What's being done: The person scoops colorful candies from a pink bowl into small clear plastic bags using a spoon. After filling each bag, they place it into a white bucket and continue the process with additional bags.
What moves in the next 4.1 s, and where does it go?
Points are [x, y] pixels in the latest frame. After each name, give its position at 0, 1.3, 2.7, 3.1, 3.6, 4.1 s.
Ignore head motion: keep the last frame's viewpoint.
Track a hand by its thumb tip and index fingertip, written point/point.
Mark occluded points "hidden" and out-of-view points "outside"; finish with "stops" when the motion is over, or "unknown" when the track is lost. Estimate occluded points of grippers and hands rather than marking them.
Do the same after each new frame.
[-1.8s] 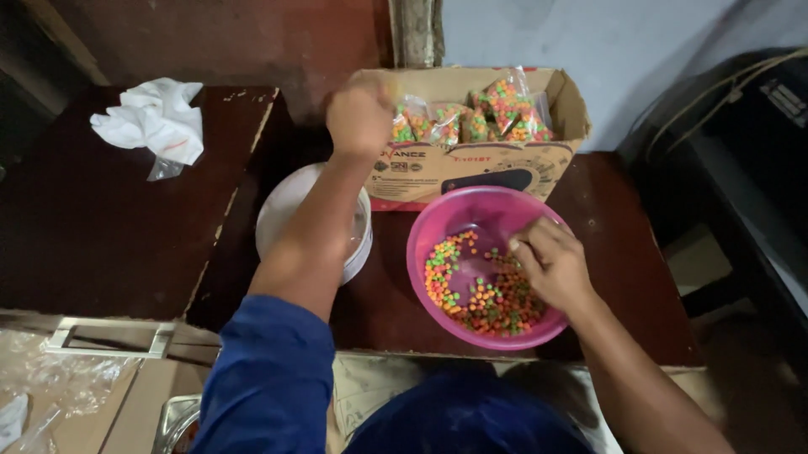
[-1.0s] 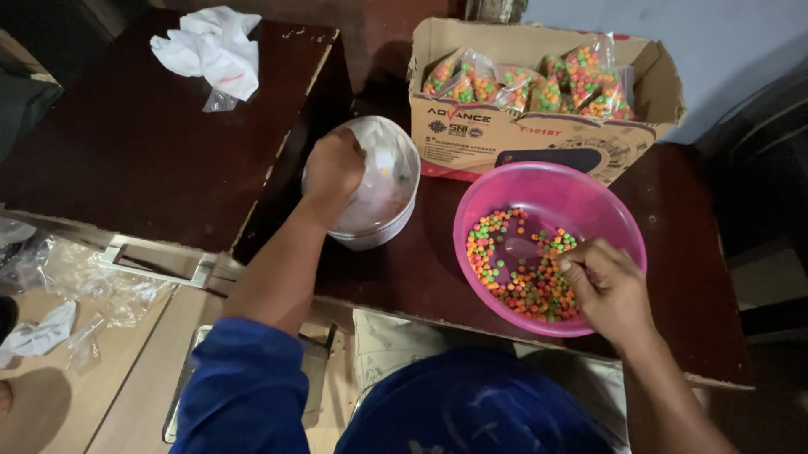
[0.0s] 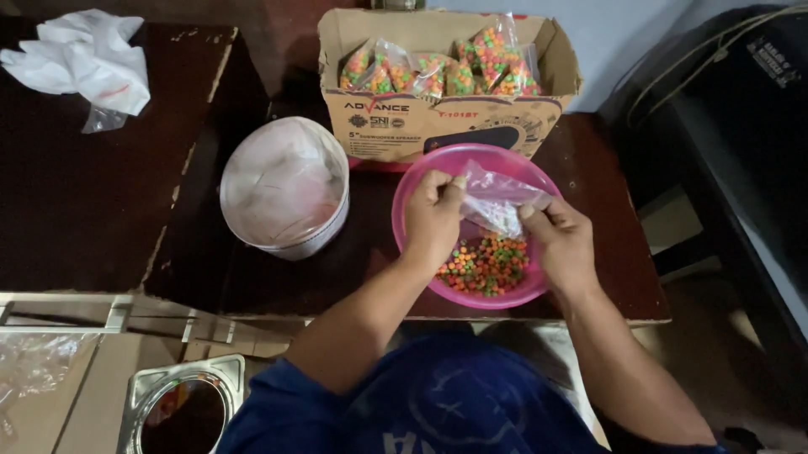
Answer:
small clear plastic bag: [500, 202] [497, 226] [459, 201] [459, 202] [464, 202] [472, 221]
clear plastic spoon: hidden hidden hidden hidden [493, 241] [508, 218]
left hand: [462, 182]/[461, 184] [483, 246]/[494, 208] [477, 218]/[460, 185] [476, 220]/[461, 187] [477, 222]/[462, 186] [476, 242]/[467, 212]
right hand: [521, 211]/[519, 212] [476, 247]/[479, 242] [514, 239]/[507, 219] [525, 257]/[528, 251] [516, 232]/[504, 226] [546, 219]/[530, 215]

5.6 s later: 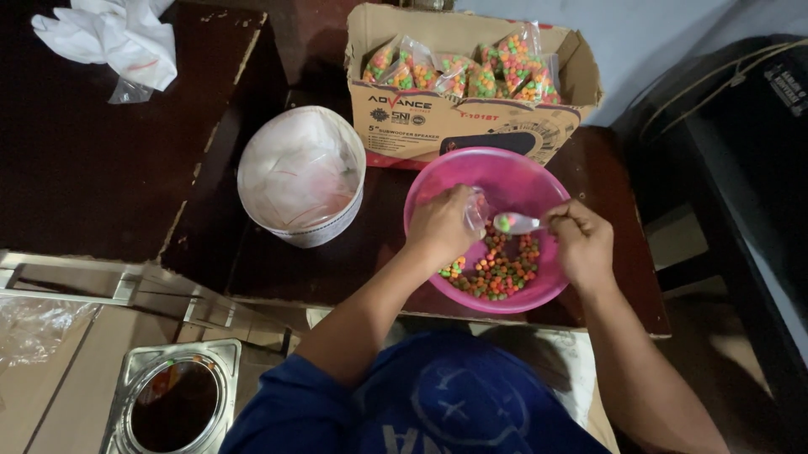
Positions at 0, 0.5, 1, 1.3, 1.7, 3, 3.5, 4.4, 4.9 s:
small clear plastic bag: [475, 212] [483, 219] [478, 213] [476, 211] [478, 222] [473, 211] [479, 228] [476, 212] [477, 214]
clear plastic spoon: [521, 223] [517, 211] [487, 270] [498, 253] [518, 215] [506, 245] [501, 224] [499, 261] [520, 229]
right hand: [558, 222]/[542, 217] [545, 219]/[537, 215] [501, 265]/[498, 263] [526, 241]/[511, 237] [550, 223]/[537, 217] [537, 235]/[523, 231] [527, 231]/[515, 230] [517, 252]/[506, 250] [557, 231]/[538, 227]

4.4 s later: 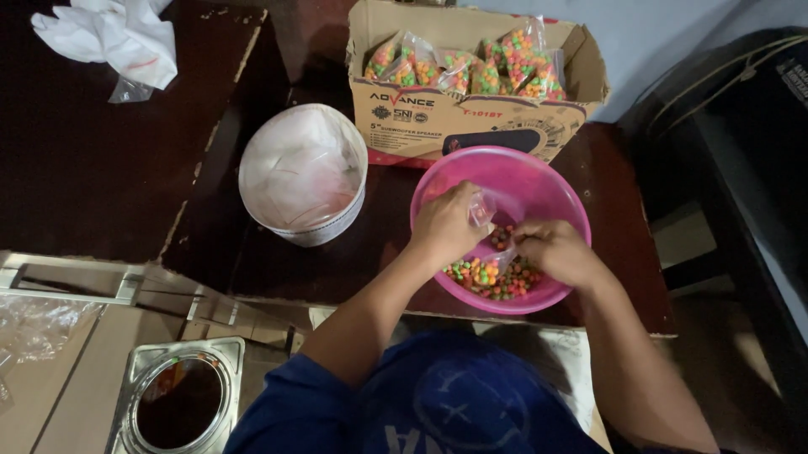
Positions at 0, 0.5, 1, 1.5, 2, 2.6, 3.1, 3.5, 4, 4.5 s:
clear plastic spoon: [504, 257] [525, 224] [514, 210] [493, 255] [495, 249] [508, 213] [496, 259] [499, 252] [521, 208] [515, 207]
right hand: [521, 248]/[510, 246] [562, 227]/[544, 223] [549, 216]/[539, 210] [514, 256]/[514, 249] [521, 237]/[508, 234] [543, 220]/[540, 229] [513, 262]/[506, 258] [523, 243]/[510, 238] [558, 217]/[543, 210] [553, 223]/[539, 216]

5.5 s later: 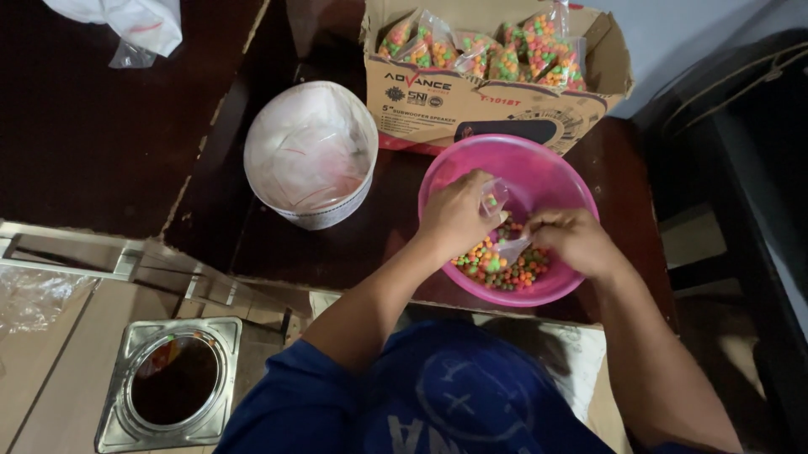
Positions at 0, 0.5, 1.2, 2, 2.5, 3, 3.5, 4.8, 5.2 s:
small clear plastic bag: [492, 199] [491, 204] [479, 185] [485, 202] [484, 199] [488, 219] [480, 199] [487, 213] [485, 200]
clear plastic spoon: [511, 250] [535, 205] [516, 228] [497, 250] [523, 218] [512, 212] [487, 242] [514, 208] [504, 226]
left hand: [502, 220]/[495, 187] [502, 223]/[497, 192] [505, 203]/[484, 165] [501, 217]/[493, 179] [500, 218]/[489, 180] [501, 238]/[494, 202] [498, 213]/[484, 177] [497, 235]/[493, 202] [502, 217]/[490, 182]
right hand: [531, 239]/[522, 233] [569, 210]/[561, 201] [538, 234]/[535, 237] [515, 243]/[521, 242] [559, 214]/[558, 210] [547, 210]/[547, 213] [516, 252]/[513, 247] [551, 212]/[542, 215] [522, 238]/[519, 236]

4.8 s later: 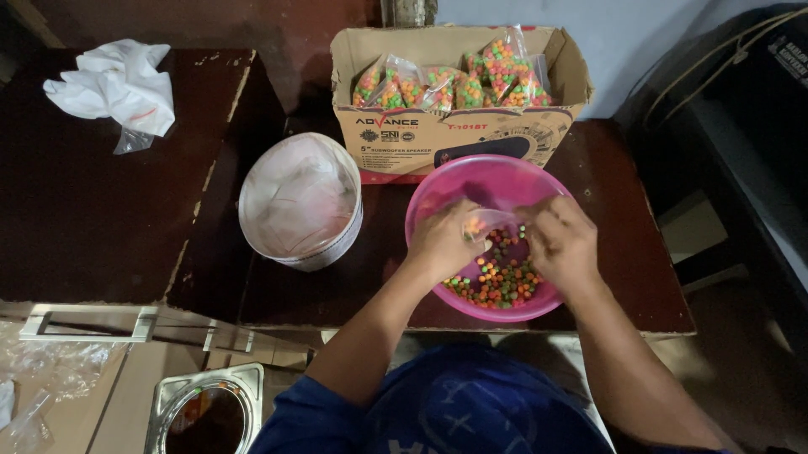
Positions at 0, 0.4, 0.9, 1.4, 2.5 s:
clear plastic spoon: [500, 219] [494, 238] [487, 260] [488, 254] [500, 205]
left hand: [487, 249]/[480, 216] [488, 230]/[472, 198] [484, 232]/[471, 199] [483, 232]/[470, 200] [490, 238]/[477, 209]
right hand: [536, 218]/[528, 223] [518, 247]/[515, 245] [505, 260]/[490, 254] [516, 243]/[500, 240] [532, 216]/[524, 212]

